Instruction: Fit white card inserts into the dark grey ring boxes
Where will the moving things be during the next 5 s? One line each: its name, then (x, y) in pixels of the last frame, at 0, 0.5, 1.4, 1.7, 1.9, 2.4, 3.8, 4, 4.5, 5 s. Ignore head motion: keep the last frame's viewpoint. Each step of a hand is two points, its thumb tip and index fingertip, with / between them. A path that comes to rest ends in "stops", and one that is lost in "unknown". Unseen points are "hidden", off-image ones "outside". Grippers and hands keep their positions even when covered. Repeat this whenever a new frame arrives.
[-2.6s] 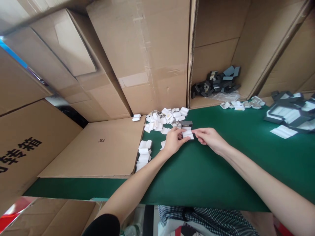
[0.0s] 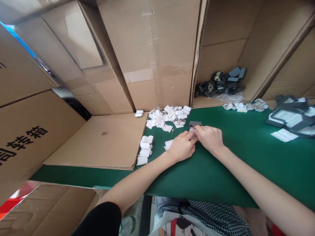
dark grey ring box: (195, 126) (195, 126) (192, 126) (186, 125) (185, 125) (186, 125) (189, 126) (191, 126) (192, 125) (188, 129)
white card insert: hidden hidden hidden hidden hidden hidden hidden hidden (166, 116) (196, 118)
left hand: (194, 145)/(198, 140) (194, 145)/(197, 137) (196, 146)/(192, 140) (191, 143)/(188, 136) (191, 142)/(189, 134) (190, 142)/(189, 134) (191, 143)/(192, 136) stops
right hand: (197, 130)/(198, 132) (198, 131)/(196, 131) (197, 135)/(193, 129) (193, 134)/(188, 127) (192, 135)/(188, 126) (192, 135)/(188, 124) (157, 132)/(156, 134) (157, 121)/(155, 121) (167, 117)/(165, 116) (198, 119)/(199, 113)

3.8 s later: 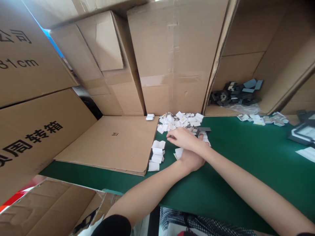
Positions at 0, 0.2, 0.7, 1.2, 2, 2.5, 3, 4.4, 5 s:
dark grey ring box: (204, 134) (206, 134) (207, 133) (204, 136) (205, 141) (207, 139) (207, 139) (207, 140) (200, 145)
white card insert: (206, 140) (207, 139) (207, 141) (206, 144) (206, 141) (207, 141) (208, 140) (207, 143) (201, 150)
white card insert: hidden hidden (180, 122) (214, 126) (210, 132) (206, 134) (206, 133) (206, 134) (200, 142)
left hand: (206, 152)/(206, 145) (207, 153)/(208, 145) (208, 154)/(207, 144) (209, 149)/(208, 144) (201, 147)/(205, 139) (202, 147)/(206, 139) (203, 147)/(206, 140) (196, 141)/(201, 134) (197, 137)/(198, 135)
right hand: (171, 137)/(169, 139) (171, 125)/(168, 125) (181, 122)/(179, 121) (217, 127)/(218, 121) (213, 132)/(212, 128) (211, 134)/(206, 133) (209, 132)/(206, 131) (207, 136)/(207, 131) (201, 138)/(199, 134)

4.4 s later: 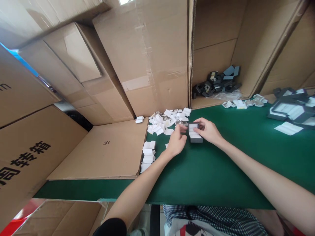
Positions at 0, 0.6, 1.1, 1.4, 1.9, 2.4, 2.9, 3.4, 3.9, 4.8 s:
dark grey ring box: (195, 133) (188, 139) (187, 138) (189, 136) (190, 136) (254, 132) outside hidden hidden hidden
white card insert: (195, 136) (189, 145) (187, 144) (190, 143) (190, 143) (252, 137) outside hidden hidden hidden
white card insert: (193, 128) (187, 137) (186, 134) (189, 137) (189, 137) hidden hidden hidden hidden hidden
left hand: (184, 137)/(188, 129) (184, 132)/(185, 130) (182, 134)/(185, 130) (184, 135)/(186, 128) (184, 136)/(186, 125) (187, 138)/(191, 131) (188, 140)/(193, 132) (189, 141)/(193, 133) (189, 143)/(192, 140) unknown
right hand: (194, 129)/(193, 124) (187, 132)/(185, 130) (188, 134)/(185, 131) (190, 134)/(188, 130) (189, 135)/(188, 133) unknown

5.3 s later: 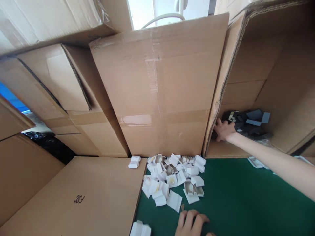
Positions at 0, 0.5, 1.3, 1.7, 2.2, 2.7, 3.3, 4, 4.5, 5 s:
dark grey ring box: hidden hidden (247, 167) (243, 188) (240, 222) outside outside outside outside outside
dark grey ring box: hidden hidden (236, 155) (235, 162) (243, 167) stops
white card insert: hidden hidden hidden hidden hidden hidden outside outside outside (244, 226)
right hand: (218, 139)/(213, 126) (217, 136)/(216, 124) (250, 174)/(237, 145) (252, 174)/(248, 168) (242, 201)/(240, 193) (237, 231)/(238, 223) (230, 229)/(229, 226) outside outside outside/(259, 234)

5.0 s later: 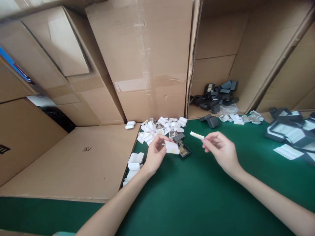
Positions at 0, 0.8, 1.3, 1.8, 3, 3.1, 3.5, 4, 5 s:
dark grey ring box: (182, 146) (182, 146) (182, 146) (179, 144) (179, 144) (179, 143) (180, 142) (183, 147) (187, 155)
white card insert: (172, 147) (188, 155) (190, 152) (197, 148) (191, 155) (190, 156) (190, 155) (190, 148) (187, 151)
left hand: (172, 145)/(169, 143) (182, 155)/(180, 143) (182, 159)/(185, 149) (181, 163)/(186, 157) (177, 156)/(182, 152) (177, 156)/(182, 151) (179, 160)/(184, 157) (179, 160)/(185, 160) (183, 158)/(183, 157)
right hand: (203, 141)/(207, 142) (187, 158)/(190, 145) (194, 153)/(195, 146) (197, 148)/(195, 143) (193, 151)/(192, 153) (192, 153)/(190, 155) (193, 153)/(190, 154) (195, 151)/(193, 149) (195, 155)/(189, 157)

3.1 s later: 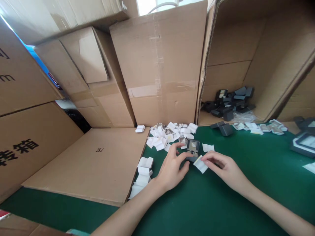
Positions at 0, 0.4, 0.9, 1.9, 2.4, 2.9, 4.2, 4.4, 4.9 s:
dark grey ring box: (192, 150) (193, 149) (196, 155) (201, 163) (199, 161) (200, 161) (199, 161) (199, 161) (196, 159)
white card insert: (201, 165) (202, 163) (202, 156) (199, 159) (197, 157) (198, 158) (198, 159) (198, 159) (194, 156)
left hand: (188, 163)/(194, 158) (190, 168)/(195, 165) (190, 168)/(196, 168) (194, 166)/(194, 165) (192, 164)/(193, 162) (196, 168)/(199, 164) (199, 172)/(198, 160) (199, 171)/(199, 155) (196, 167)/(193, 155)
right hand: (205, 161)/(202, 163) (206, 161)/(202, 162) (208, 159)/(205, 157) (207, 164)/(201, 165) (203, 166)/(197, 162) (203, 166)/(199, 166) (205, 162)/(198, 155) (205, 162)/(197, 155) (216, 152)/(210, 149)

